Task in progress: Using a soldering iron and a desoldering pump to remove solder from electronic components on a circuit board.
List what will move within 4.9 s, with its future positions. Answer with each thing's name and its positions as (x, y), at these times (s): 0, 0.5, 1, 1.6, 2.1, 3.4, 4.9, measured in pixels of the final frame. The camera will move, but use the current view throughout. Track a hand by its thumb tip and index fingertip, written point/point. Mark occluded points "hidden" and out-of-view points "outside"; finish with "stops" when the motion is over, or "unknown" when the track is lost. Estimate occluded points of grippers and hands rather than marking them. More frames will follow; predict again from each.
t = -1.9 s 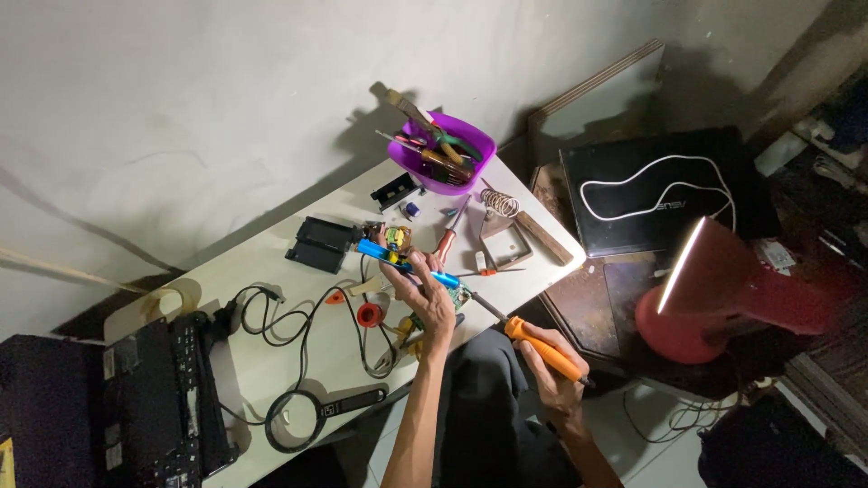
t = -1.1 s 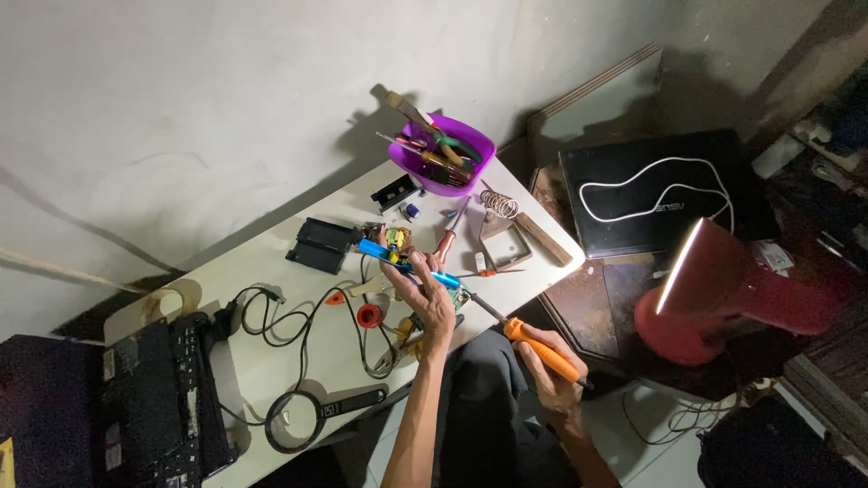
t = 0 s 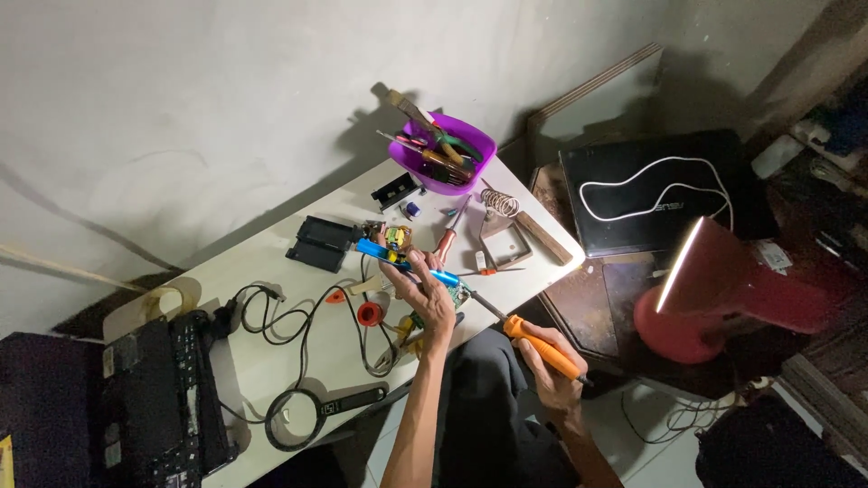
orange-handled soldering iron: (529, 339) (529, 339) (526, 339) (519, 345) (522, 342) (520, 339) (569, 344)
blue desoldering pump: (408, 263) (408, 263) (407, 264) (407, 263) (409, 264) (412, 265) (320, 348)
left hand: (423, 260)/(392, 257) (423, 258)/(398, 255) (426, 253)/(410, 254) (425, 251)/(409, 254) (430, 257)/(403, 253) (432, 257)/(417, 260) (257, 330)/(321, 365)
right hand: (523, 344)/(525, 326) (522, 346)/(526, 325) (519, 346)/(524, 327) (510, 353)/(512, 336) (513, 348)/(516, 331) (512, 346)/(515, 329) (569, 348)/(569, 330)

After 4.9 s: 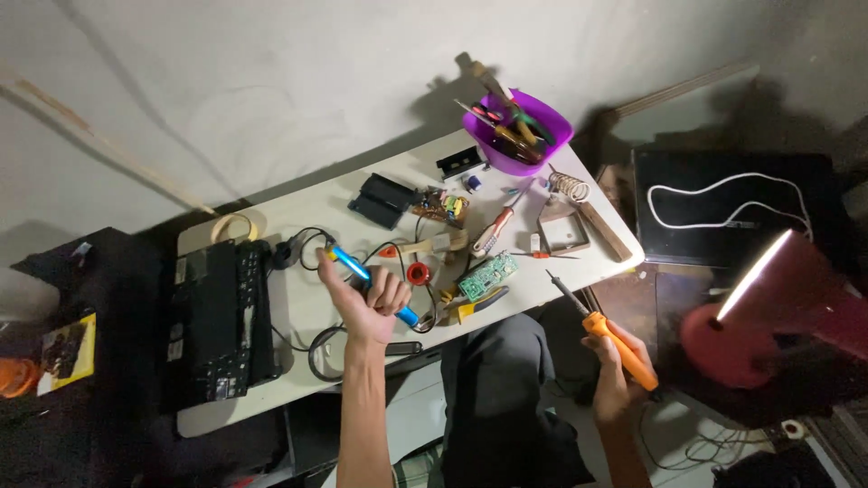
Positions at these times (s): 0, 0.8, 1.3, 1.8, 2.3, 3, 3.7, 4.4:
orange-handled soldering iron: (606, 336) (598, 333) (599, 330) (583, 320) (594, 323) stops
blue desoldering pump: (372, 286) (398, 254) (457, 284) (466, 273) (475, 251) (461, 284) (465, 276) (461, 266)
left hand: (320, 258)/(370, 302) (417, 258)/(413, 277) (493, 291)/(481, 265) (497, 288)/(476, 262) (490, 275)/(467, 256) (483, 316)/(463, 273) (488, 295)/(470, 270) (479, 295)/(461, 273)
right hand: (607, 339)/(608, 323) (597, 335)/(600, 320) (599, 334)/(601, 318) (583, 323)/(581, 308) (593, 323)/(598, 307) stops

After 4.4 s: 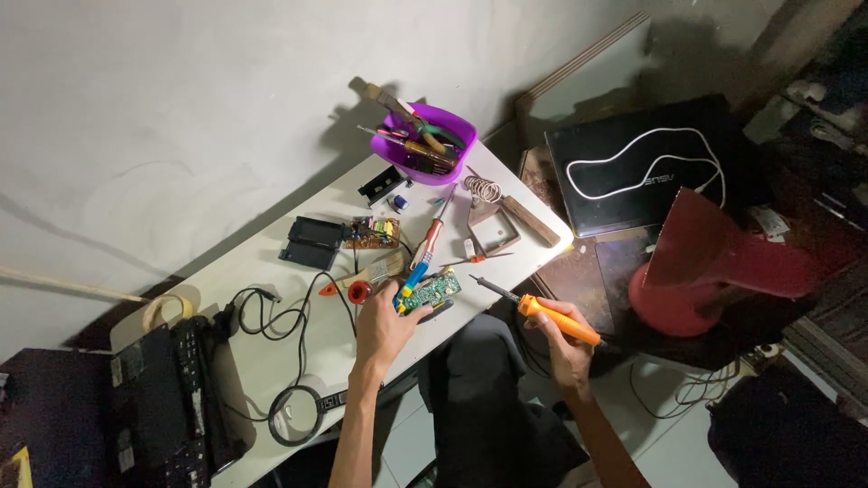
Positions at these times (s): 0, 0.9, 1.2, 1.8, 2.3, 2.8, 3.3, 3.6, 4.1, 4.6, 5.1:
orange-handled soldering iron: (541, 313) (534, 315) (531, 315) (534, 315) (533, 316) (533, 315) (528, 316) stops
blue desoldering pump: (408, 286) (401, 286) (402, 281) (406, 287) (388, 270) stops
left hand: (432, 310)/(410, 292) (424, 307)/(408, 289) (429, 304)/(408, 286) (427, 295)/(409, 290) (408, 283)/(393, 270) (388, 246)/(389, 235) (387, 273)/(385, 252) stops
right hand: (543, 314)/(542, 297) (534, 316)/(534, 297) (532, 317)/(532, 298) (535, 317)/(535, 298) (535, 318)/(535, 300) (534, 317)/(535, 296) (527, 318)/(528, 298) stops

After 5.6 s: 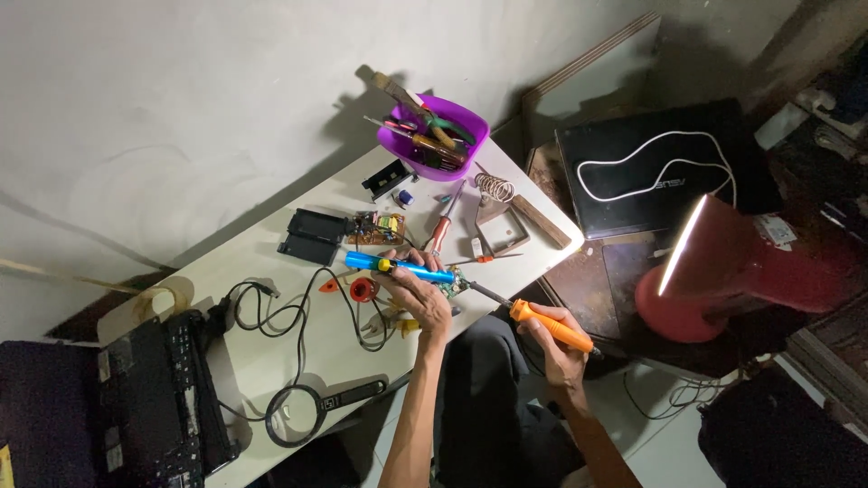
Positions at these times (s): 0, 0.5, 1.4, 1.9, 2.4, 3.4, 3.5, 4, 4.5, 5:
orange-handled soldering iron: (533, 319) (534, 318) (532, 318) (532, 318) (531, 318) (531, 319) (531, 319) (530, 320) (527, 325) (509, 345)
right hand: (532, 319)/(534, 300) (532, 320)/(535, 301) (529, 320)/(533, 299) (531, 319)/(534, 300) (528, 320)/(532, 300) (527, 321)/(531, 299) (527, 321)/(531, 300) (529, 325)/(529, 309) (523, 332)/(526, 316) (499, 348)/(502, 335)

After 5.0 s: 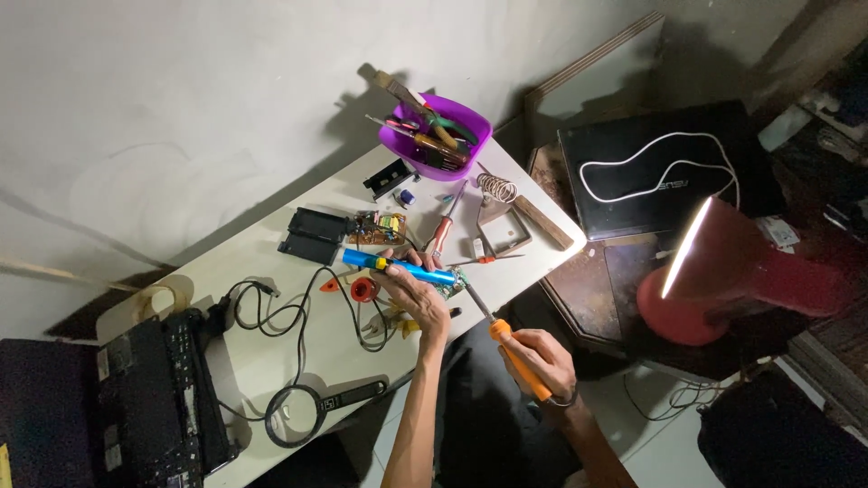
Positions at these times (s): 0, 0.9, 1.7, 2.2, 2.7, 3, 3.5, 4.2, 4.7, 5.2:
orange-handled soldering iron: (509, 344) (509, 343) (510, 341) (511, 341) (521, 338) (533, 339) (534, 341) (529, 340) (520, 337) (516, 337)
blue desoldering pump: (399, 267) (397, 268) (404, 271) (403, 272) (400, 272) (382, 293) (322, 340) (307, 349) (386, 253) (403, 251)
left hand: (391, 270)/(391, 253) (389, 270)/(390, 254) (405, 275)/(400, 258) (404, 275)/(399, 259) (390, 275)/(392, 259) (331, 299)/(387, 299) (256, 327)/(319, 358) (276, 341)/(292, 338) (373, 247)/(358, 219) (414, 249)/(397, 245)
right hand: (499, 347)/(502, 335) (500, 348)/(502, 334) (500, 347)/(502, 335) (502, 346)/(503, 334) (510, 348)/(515, 332) (523, 344)/(533, 329) (522, 346)/(530, 332) (520, 347)/(528, 333) (517, 348)/(520, 329) (508, 345)/(510, 328)

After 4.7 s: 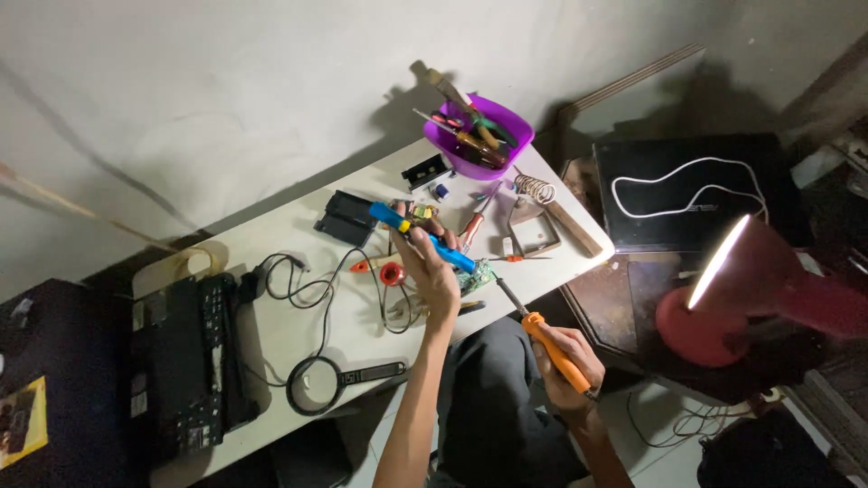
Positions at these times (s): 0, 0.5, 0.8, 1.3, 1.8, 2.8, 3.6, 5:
blue desoldering pump: (423, 239) (437, 240) (437, 244) (436, 246) (438, 244) (436, 246) (438, 246) (445, 242)
left hand: (413, 231)/(400, 204) (446, 241)/(434, 233) (438, 252)/(432, 245) (437, 246)/(429, 223) (444, 244)/(419, 224) (444, 249)/(409, 235) (446, 249)/(411, 234) (450, 242)/(443, 223)
right hand: (538, 346)/(543, 328) (528, 343)/(533, 326) (527, 344)/(530, 327) (529, 344)/(531, 328) (527, 344)/(530, 329) (523, 346)/(522, 333) stops

